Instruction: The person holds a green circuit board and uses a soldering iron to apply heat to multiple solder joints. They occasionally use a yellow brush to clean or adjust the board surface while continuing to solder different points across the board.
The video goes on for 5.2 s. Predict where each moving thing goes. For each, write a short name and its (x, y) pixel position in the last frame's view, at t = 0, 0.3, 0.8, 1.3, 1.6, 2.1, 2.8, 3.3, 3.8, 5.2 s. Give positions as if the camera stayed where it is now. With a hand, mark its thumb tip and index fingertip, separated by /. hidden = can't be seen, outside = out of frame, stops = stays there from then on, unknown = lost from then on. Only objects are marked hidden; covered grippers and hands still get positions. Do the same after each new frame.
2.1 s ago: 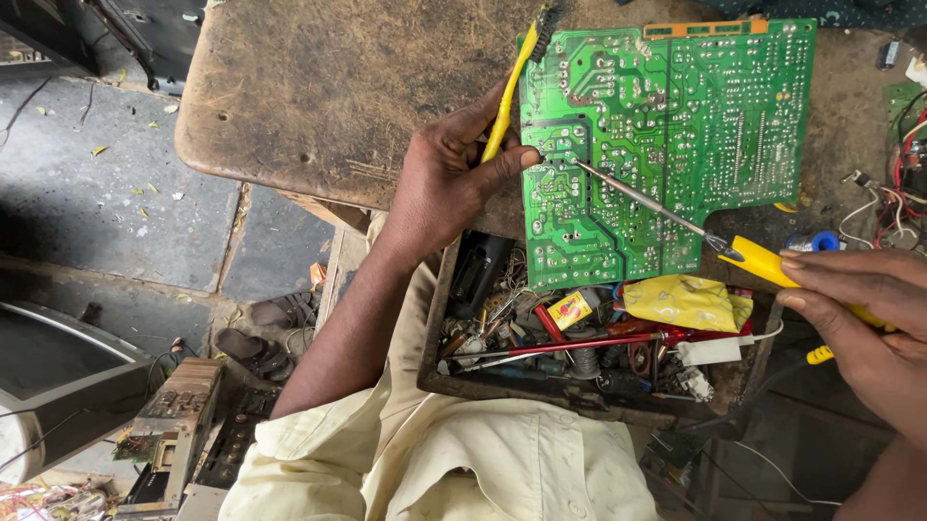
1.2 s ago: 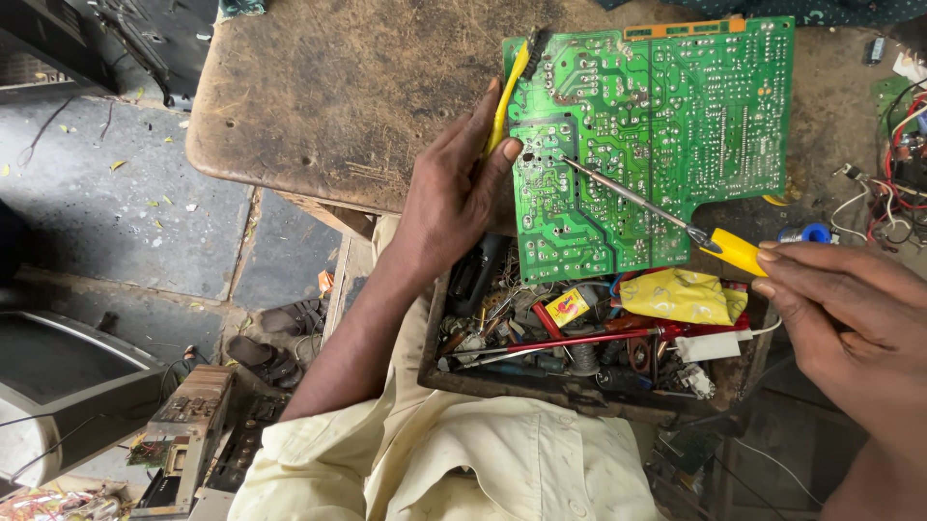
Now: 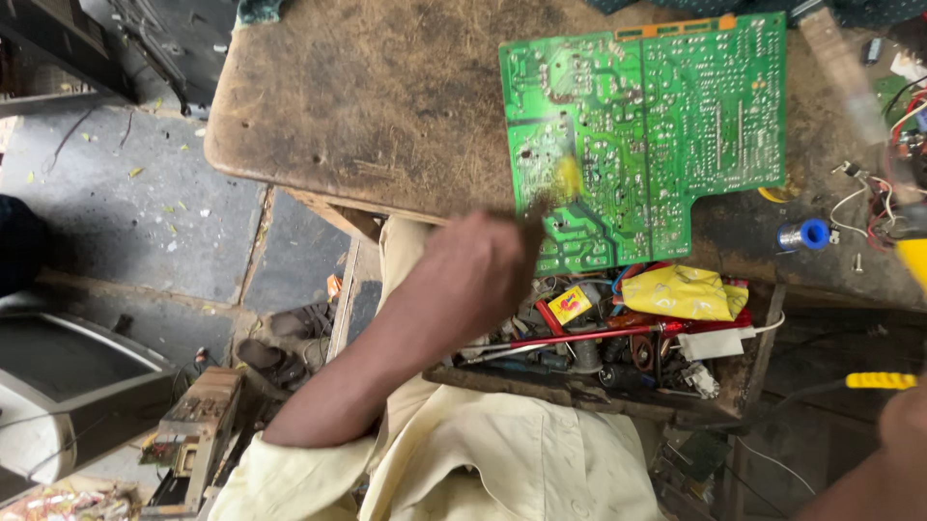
yellow-handled soldering iron: (794, 241) (827, 242) (729, 246) (727, 252) (725, 257) (734, 244) (718, 240) (709, 241) (895, 241) (723, 265)
yellow toothbrush: (550, 197) (574, 268) (500, 111) (498, 111) (502, 112) (503, 112) (502, 120) (544, 164) (582, 249) (487, 108)
left hand: (524, 235)/(531, 236) (529, 258)/(519, 245) (517, 154)/(494, 88) (516, 155)/(501, 86) (523, 159)/(507, 87) (522, 162)/(507, 88) (515, 153)/(496, 91) (538, 228)/(534, 163) (536, 250)/(549, 216) (512, 158)/(493, 84)

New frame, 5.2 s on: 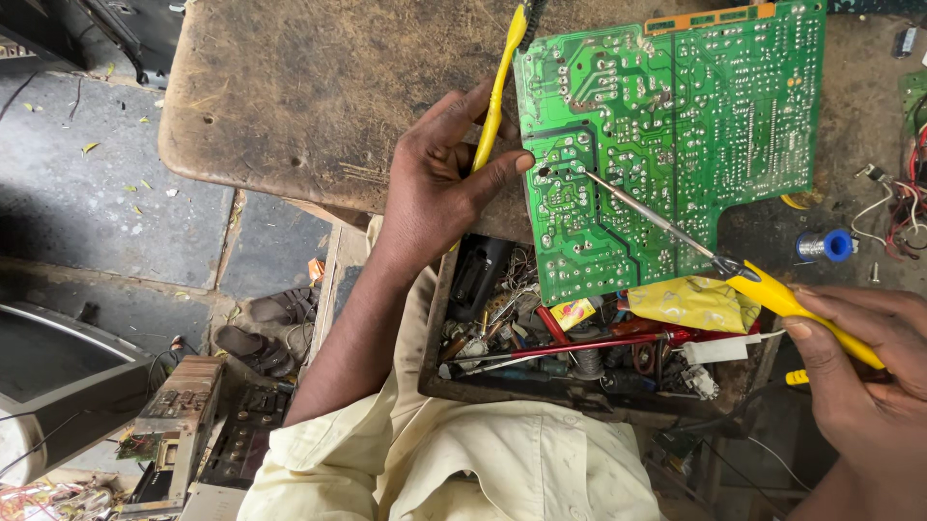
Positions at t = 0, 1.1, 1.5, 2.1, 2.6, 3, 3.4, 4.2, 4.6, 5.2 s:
yellow-handled soldering iron: (744, 276) (715, 288) (713, 283) (713, 282) outside (846, 284) (792, 277) (768, 251) (765, 249) (760, 248)
yellow toothbrush: (495, 104) (500, 100) (501, 111) (564, 159) (565, 167) (594, 259) (492, 111) (497, 93) stops
left hand: (522, 162)/(502, 76) (525, 160)/(509, 76) (521, 152)/(503, 78) (547, 234)/(556, 156) (546, 273)/(576, 233) (545, 239)/(556, 170) (528, 142)/(506, 82) (529, 127)/(514, 61) stops
right hand: (799, 317)/(806, 306) (753, 336)/(763, 306) (754, 322)/(768, 300) (756, 323)/(767, 298) (861, 364)/(877, 352) (867, 354)/(884, 343) (838, 323)/(851, 315) (818, 289)/(829, 277) (814, 289)/(827, 278) (808, 286)/(819, 275)

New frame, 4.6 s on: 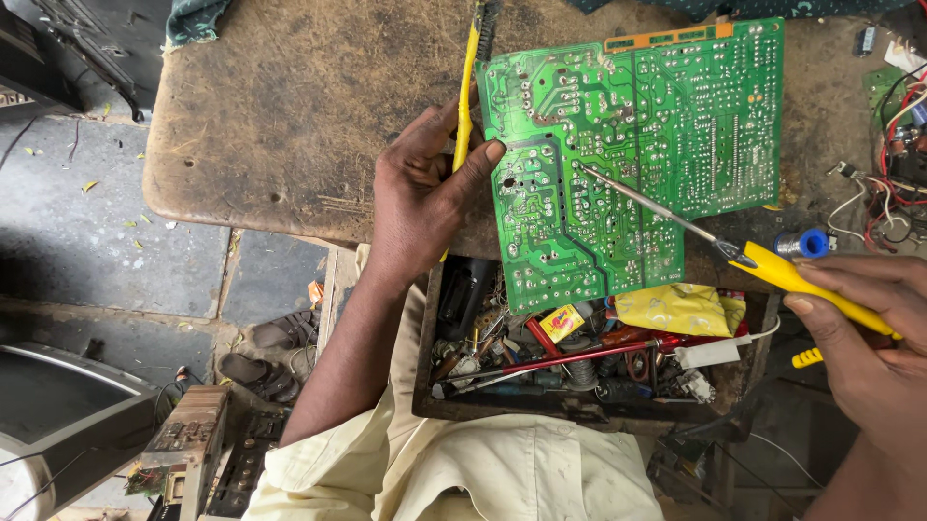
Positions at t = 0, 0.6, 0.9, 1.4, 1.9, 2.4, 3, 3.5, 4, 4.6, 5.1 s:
yellow-handled soldering iron: (746, 256) (742, 255) (746, 249) (750, 238) (750, 223) (745, 238) (740, 248) (738, 230) (734, 233) (727, 236) (722, 237)
yellow toothbrush: (463, 119) (467, 120) (467, 121) (467, 121) (469, 120) (467, 119) (466, 120) (469, 119) (468, 117) (471, 129) (536, 166)
left hand: (498, 152)/(483, 89) (500, 154)/(483, 90) (501, 155)/(486, 97) (501, 155)/(484, 99) (502, 150)/(483, 95) (501, 152)/(482, 97) (499, 152)/(482, 91) (503, 150)/(485, 90) (498, 148)/(486, 96) (480, 160)/(451, 92) (526, 226)/(520, 163)
right hand: (798, 293)/(809, 283) (792, 290)/(801, 279) (801, 288)/(805, 271) (820, 282)/(810, 251) (812, 266)/(805, 233) (802, 278)/(803, 254) (790, 282)/(795, 264) (789, 263)/(792, 243) (787, 267)/(782, 241) (779, 271)/(777, 240) (771, 271)/(772, 247)

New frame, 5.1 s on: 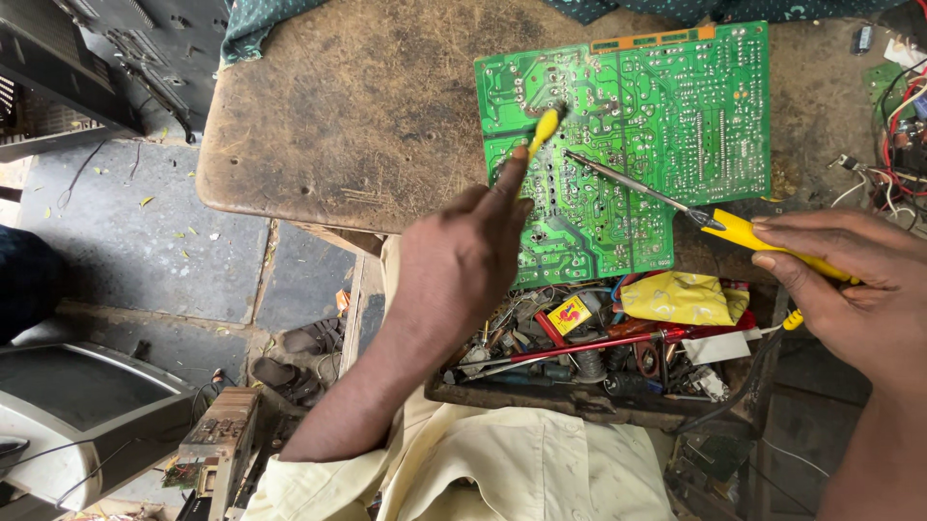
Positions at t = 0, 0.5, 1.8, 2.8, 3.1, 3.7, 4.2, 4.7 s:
yellow-handled soldering iron: (717, 223) (711, 224) (729, 250) (731, 247) (730, 245) (740, 239) stops
yellow toothbrush: (530, 152) (548, 161) (471, 125) (476, 130) stops
left hand: (523, 207)/(516, 150) (527, 235)/(534, 161) (496, 159)/(473, 107) (499, 168)/(481, 115) stops
right hand: (766, 253)/(765, 229) (760, 251)/(763, 229) (775, 279)/(786, 264) (787, 276)/(786, 266) (794, 286)/(787, 264) (800, 279)/(798, 252) (803, 266)/(791, 243) (801, 273)/(798, 254)

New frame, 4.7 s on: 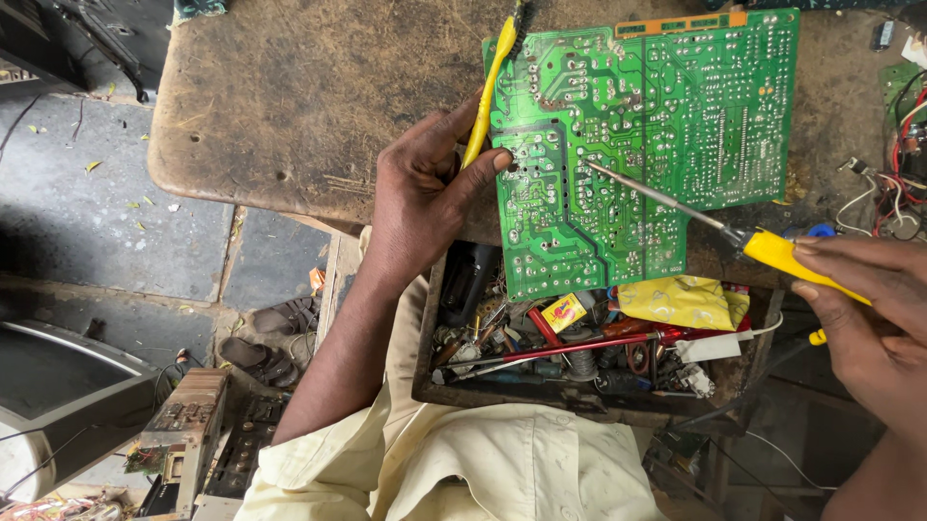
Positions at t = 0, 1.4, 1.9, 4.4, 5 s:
green circuit board: (637, 148) (635, 145) (633, 143) (560, 169) (629, 141)
yellow toothbrush: (482, 116) (480, 115) (479, 111) (429, 119) (479, 107)
left hand: (506, 163)/(489, 93) (504, 162)/(485, 91) (503, 160)/(485, 89) (444, 148)/(435, 137) (500, 148)/(482, 76)
right hand: (808, 281)/(808, 262) (794, 282)/(797, 263) (806, 273)/(809, 251) outside (800, 281)/(821, 266)

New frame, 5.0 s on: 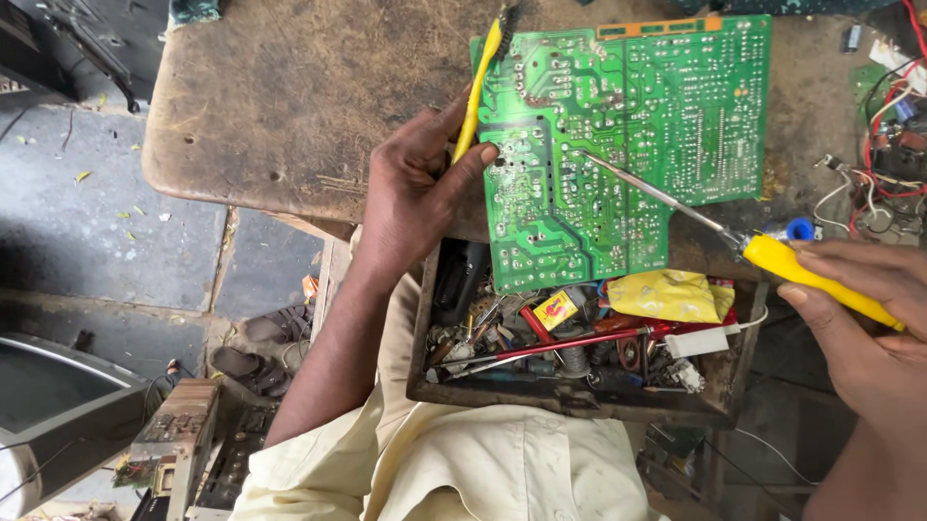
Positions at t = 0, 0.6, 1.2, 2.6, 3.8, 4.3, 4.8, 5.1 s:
yellow-handled soldering iron: (750, 247) (733, 249) (728, 244) (722, 244) (729, 239) (741, 227) (745, 206) (746, 209)
right hand: (791, 283)/(811, 268) (776, 283)/(792, 272) (769, 277)/(782, 263) (767, 280)/(780, 263) (782, 282)/(787, 261) (802, 260)/(786, 229) (792, 231)/(777, 200) (796, 239)/(781, 206)

